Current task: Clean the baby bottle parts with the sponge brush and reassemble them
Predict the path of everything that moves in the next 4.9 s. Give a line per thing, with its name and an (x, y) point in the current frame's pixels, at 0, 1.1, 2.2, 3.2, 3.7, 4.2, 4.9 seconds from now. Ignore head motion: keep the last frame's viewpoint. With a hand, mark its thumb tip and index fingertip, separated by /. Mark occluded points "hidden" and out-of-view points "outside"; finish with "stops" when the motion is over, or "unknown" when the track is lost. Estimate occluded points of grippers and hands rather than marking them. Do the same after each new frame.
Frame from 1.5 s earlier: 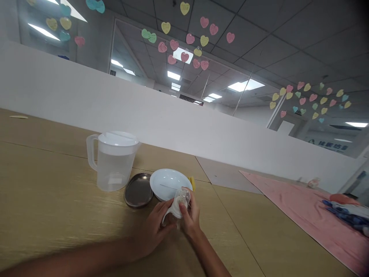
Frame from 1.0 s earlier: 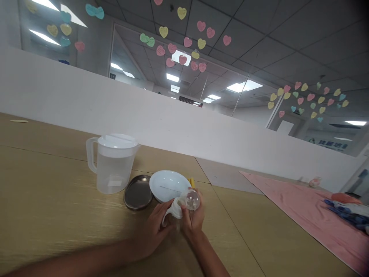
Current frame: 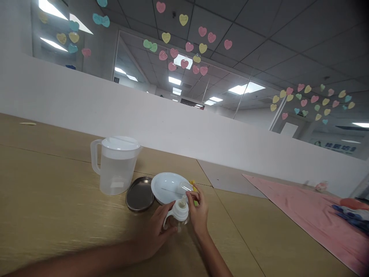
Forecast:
clear dome bottle cap: (183, 189) (169, 192) stops
white screw collar ring: (181, 209) (181, 209) (181, 209) (190, 193) (188, 199) (185, 201) (207, 190)
clear silicone nipple: (182, 203) (184, 202) (183, 203) (192, 194) (195, 193) (185, 202) (203, 195)
bottle straw with white weight: hidden hidden hidden (182, 204) hidden hidden (197, 203)
right hand: (190, 193)/(194, 184) (183, 204)/(181, 201) (190, 208)/(189, 194) (187, 200)/(194, 189) (193, 201)/(186, 196) (181, 209)/(189, 197) (202, 195)/(213, 190)

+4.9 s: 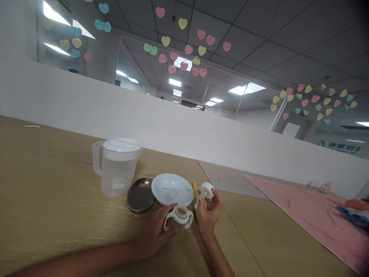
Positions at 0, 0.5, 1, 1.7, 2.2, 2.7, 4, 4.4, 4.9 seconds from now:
white screw collar ring: (207, 191) (200, 191) (201, 190) (200, 189) (187, 194) (187, 192) (192, 193) stops
clear silicone nipple: (203, 195) (198, 193) (199, 192) (199, 192) (187, 193) (190, 189) (195, 194) (195, 195) (186, 197)
bottle straw with white weight: (197, 204) (190, 202) (193, 201) (186, 195) (179, 196) stops
right hand: (202, 196)/(213, 191) (196, 192)/(205, 189) (196, 191)/(206, 190) (195, 189)/(206, 189) (185, 198)/(188, 190) (189, 192)/(188, 187) (188, 194)/(192, 190) (189, 194)/(192, 196) (189, 198)/(185, 187)

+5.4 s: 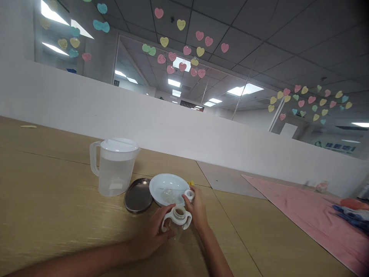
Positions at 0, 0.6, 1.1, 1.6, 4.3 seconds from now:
white screw collar ring: (189, 195) (183, 199) (177, 196) stops
translucent lidded pitcher: (116, 167) (116, 167) (126, 164) (134, 162) (116, 167)
left hand: (174, 232)/(175, 206) (143, 190)/(134, 176) unknown
right hand: (185, 195)/(188, 187) (182, 197)/(183, 190) (192, 200)/(188, 194) (181, 208)/(177, 204) (195, 198)/(192, 194)

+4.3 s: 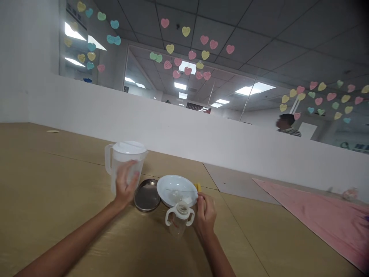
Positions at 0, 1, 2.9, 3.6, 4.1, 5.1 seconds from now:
yellow sponge brush with green handle: (199, 189) (199, 194) (207, 177) (197, 178) (197, 178) (193, 179)
left hand: (146, 171)/(148, 166) (179, 201)/(184, 197) (185, 167)/(179, 161) (188, 174)/(183, 167) (189, 170)/(184, 168) (187, 170)/(184, 169)
right hand: (201, 199)/(198, 196) (198, 210)/(199, 205) (209, 198)/(209, 191) (203, 199)/(202, 191) (203, 200)/(201, 191) (201, 200)/(199, 193)

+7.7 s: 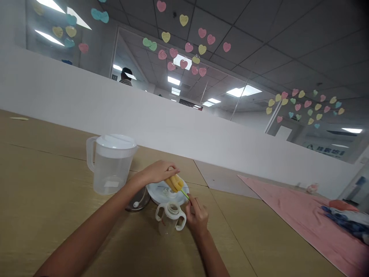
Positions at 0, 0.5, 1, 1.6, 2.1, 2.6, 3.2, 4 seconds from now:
clear dome bottle cap: (169, 171) hidden hidden (138, 183) stops
clear silicone nipple: hidden hidden hidden hidden (170, 168) (169, 170) (135, 193) (133, 192)
yellow sponge brush with green handle: (178, 185) (187, 177) stops
left hand: (178, 170)/(177, 170) (149, 173)/(157, 170) unknown

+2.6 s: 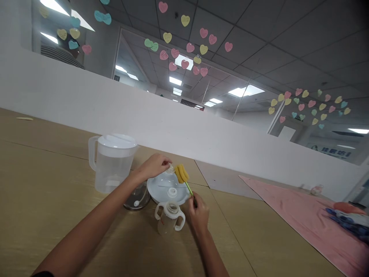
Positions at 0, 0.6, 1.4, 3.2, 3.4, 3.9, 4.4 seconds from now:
clear baby bottle with white handles: (170, 219) (170, 219) (170, 219) (170, 219) (170, 219) (170, 224) (171, 168)
white screw collar ring: (172, 192) (172, 192) (172, 191) hidden (135, 194) (134, 194) hidden
clear silicone nipple: (170, 170) (136, 192) (134, 191) hidden hidden hidden hidden
left hand: (167, 165)/(170, 164) (136, 187)/(140, 185) (169, 188)/(170, 190) unknown

